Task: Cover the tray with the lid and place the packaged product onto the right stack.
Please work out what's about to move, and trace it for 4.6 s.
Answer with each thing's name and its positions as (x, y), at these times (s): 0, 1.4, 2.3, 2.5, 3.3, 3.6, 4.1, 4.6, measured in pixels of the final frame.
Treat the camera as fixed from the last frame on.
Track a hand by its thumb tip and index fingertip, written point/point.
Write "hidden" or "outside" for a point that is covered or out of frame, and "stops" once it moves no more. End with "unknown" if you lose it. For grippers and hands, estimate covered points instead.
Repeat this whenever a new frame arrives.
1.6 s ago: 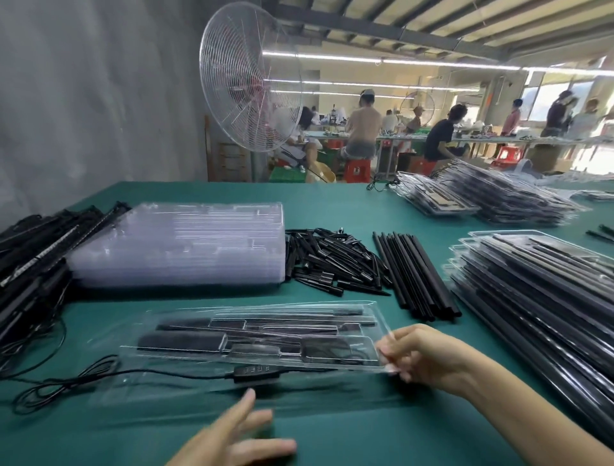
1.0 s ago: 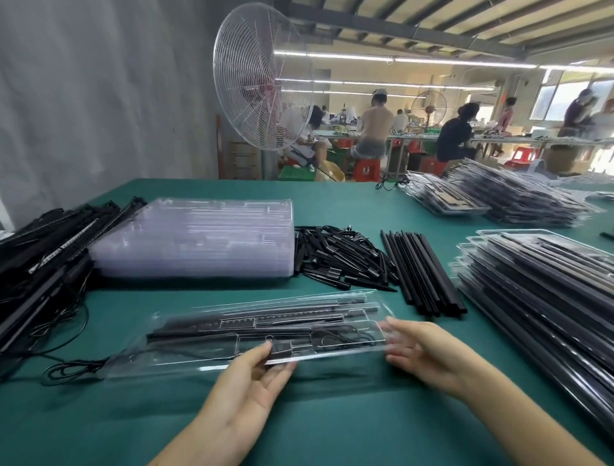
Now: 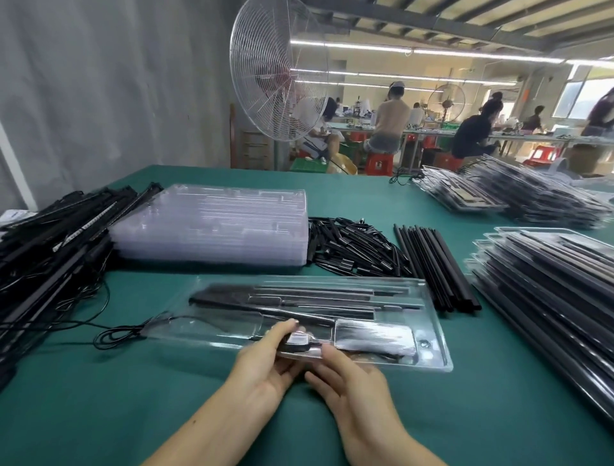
clear plastic package filled with black parts: (307, 319) (319, 323) (313, 319) (308, 324) (290, 345) (286, 345) (297, 342) (298, 343)
left hand: (300, 324)/(300, 328) (297, 322)/(292, 320) (287, 313)/(293, 327) (265, 319)/(284, 322) (225, 322)/(234, 289) (226, 324)/(233, 290) (223, 322)/(238, 298) (220, 303)/(225, 277)
right hand: (316, 350)/(308, 347) (313, 349)/(308, 342) (320, 346)/(310, 350) (329, 345)/(319, 346) (321, 321)/(313, 292) (316, 323)/(295, 298) (284, 343)/(270, 312) (285, 341)/(271, 310)

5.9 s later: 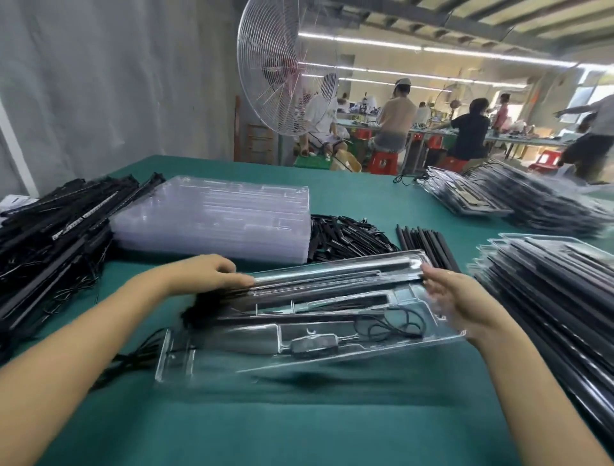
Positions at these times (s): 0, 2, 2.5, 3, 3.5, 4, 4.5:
clear plastic package filled with black parts: (312, 315) hidden hidden (535, 225) stops

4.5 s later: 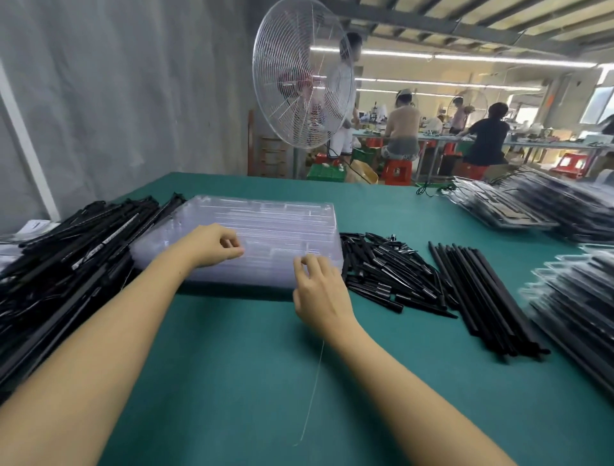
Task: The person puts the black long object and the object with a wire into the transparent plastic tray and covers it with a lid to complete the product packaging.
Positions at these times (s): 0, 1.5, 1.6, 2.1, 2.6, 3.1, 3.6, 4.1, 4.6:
clear plastic clamshell tray: (251, 227) (251, 227) (251, 227) (250, 226) (247, 216) (244, 172) (248, 203) (242, 178) (272, 104)
left hand: (242, 250)/(241, 255) (285, 252)/(287, 259) (282, 251)/(287, 258) (293, 260)/(286, 245) (271, 209)/(287, 207) (234, 146)/(248, 152) (256, 193)/(270, 195) (253, 157)/(265, 162) (256, 98)/(264, 102)
right hand: (310, 297)/(307, 276) (303, 283)/(300, 257) (303, 287)/(299, 258) (304, 287)/(299, 265) (303, 292)/(292, 255) (302, 294)/(291, 256) (295, 226)/(301, 221) (264, 229)/(273, 213) (265, 229)/(274, 216)

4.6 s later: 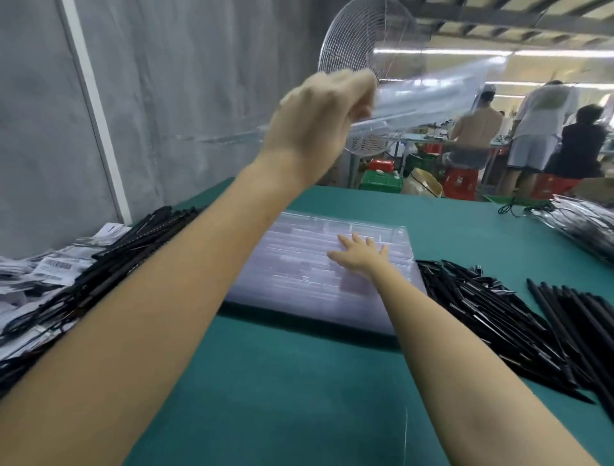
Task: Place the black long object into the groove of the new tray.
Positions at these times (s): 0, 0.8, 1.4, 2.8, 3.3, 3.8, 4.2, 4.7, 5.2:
clear plastic clamshell tray: (369, 110) (408, 427) outside outside stops
long black rod: hidden hidden hidden outside outside (449, 387) outside outside outside
left hand: (353, 103)/(361, 108) outside outside/(403, 462) (314, 336)/(328, 360) (337, 327)/(358, 355) (377, 404)/(370, 415) (344, 446)/(331, 455) (334, 435)/(324, 436) (273, 416)/(280, 412)
right hand: (330, 250)/(340, 234) (540, 345)/(531, 338) outside outside outside (417, 425)/outside outside outside outside

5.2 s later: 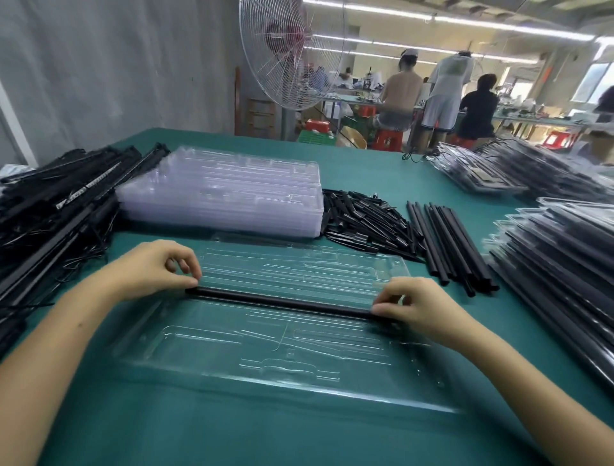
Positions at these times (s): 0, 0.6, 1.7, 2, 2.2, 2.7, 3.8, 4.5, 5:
clear plastic clamshell tray: (288, 322) (291, 325) (305, 287) stops
long black rod: (288, 305) (299, 303) (304, 281) stops
short black pointed pieces: hidden hidden hidden (438, 221) (381, 267) (343, 287) (352, 309) stops
left hand: (199, 287)/(203, 279) (187, 295)/(176, 295) (192, 262)/(182, 243) (191, 247)/(176, 237) (283, 240)/(284, 235) (323, 295)/(318, 294) (276, 307)/(269, 281) (97, 228)/(76, 200) (98, 216)/(98, 182)
right hand: (368, 313)/(376, 315) (410, 311)/(429, 313) (444, 256)/(441, 256) (448, 247)/(452, 241) (350, 290)/(360, 279) (357, 286)/(367, 280) (399, 295)/(396, 295) (405, 279)/(404, 289) (332, 248)/(335, 258)

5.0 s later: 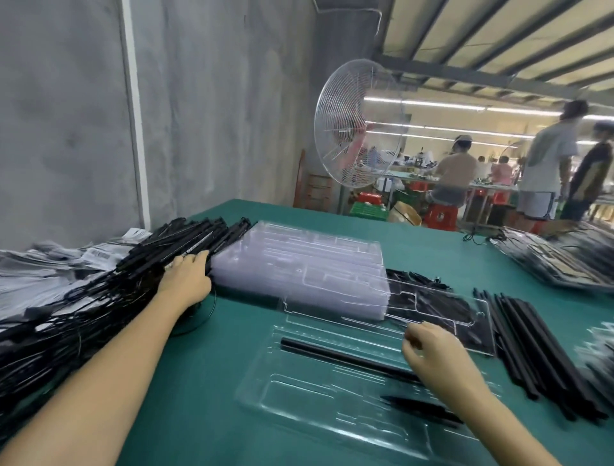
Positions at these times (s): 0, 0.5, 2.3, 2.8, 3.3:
long black bar with wire: hidden (194, 258) (445, 165) (427, 176) (401, 192)
left hand: (196, 278)/(201, 250) (202, 263)/(200, 255) (252, 291)/(265, 338) unknown
right hand: (403, 337)/(405, 347) (380, 331)/(384, 340) (399, 161)/(391, 170) unknown

